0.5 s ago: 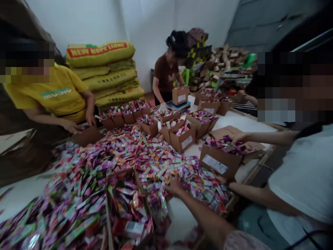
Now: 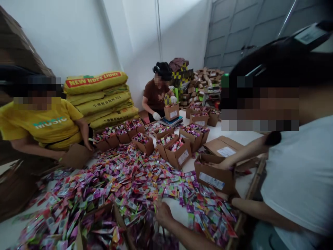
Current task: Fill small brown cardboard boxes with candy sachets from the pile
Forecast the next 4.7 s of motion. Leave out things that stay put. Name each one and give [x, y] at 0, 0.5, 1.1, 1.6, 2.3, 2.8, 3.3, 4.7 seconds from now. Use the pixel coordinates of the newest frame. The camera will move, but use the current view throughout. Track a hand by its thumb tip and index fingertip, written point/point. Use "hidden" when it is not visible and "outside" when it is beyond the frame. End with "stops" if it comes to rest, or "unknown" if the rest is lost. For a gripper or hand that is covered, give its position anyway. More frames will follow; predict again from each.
small brown cardboard box with white label: hidden outside outside [142, 221] [178, 172] [181, 171] [184, 164] [189, 158]

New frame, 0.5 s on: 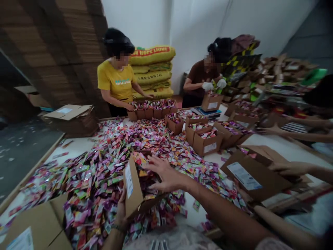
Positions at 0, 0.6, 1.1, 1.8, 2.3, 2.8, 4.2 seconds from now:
small brown cardboard box with white label: [142, 183] [134, 183] [179, 165] [207, 153] [209, 155] [220, 148] [221, 148]
handful of colorful candy sachets: [143, 163] [135, 162] hidden hidden hidden hidden hidden
right hand: [150, 184]/[143, 164] [133, 185]/[130, 168] [169, 165]/[168, 167] [209, 141]/[204, 141] [208, 147]/[204, 148] [207, 154]/[208, 150] [214, 158]/[217, 150]

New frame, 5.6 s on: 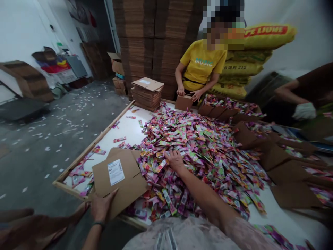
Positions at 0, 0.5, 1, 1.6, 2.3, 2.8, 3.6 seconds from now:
small brown cardboard box with white label: hidden [138, 176] [169, 199] [179, 205] [196, 231] [187, 231] [186, 228]

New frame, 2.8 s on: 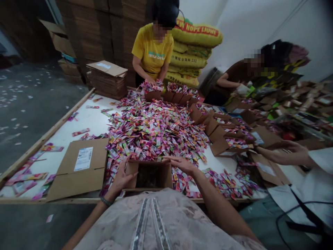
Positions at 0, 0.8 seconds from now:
right hand: [167, 164]/[161, 161] [159, 181]/[156, 166]

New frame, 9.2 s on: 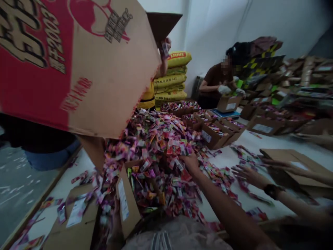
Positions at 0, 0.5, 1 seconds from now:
handful of pink candy sachets: hidden [174, 137] [160, 153]

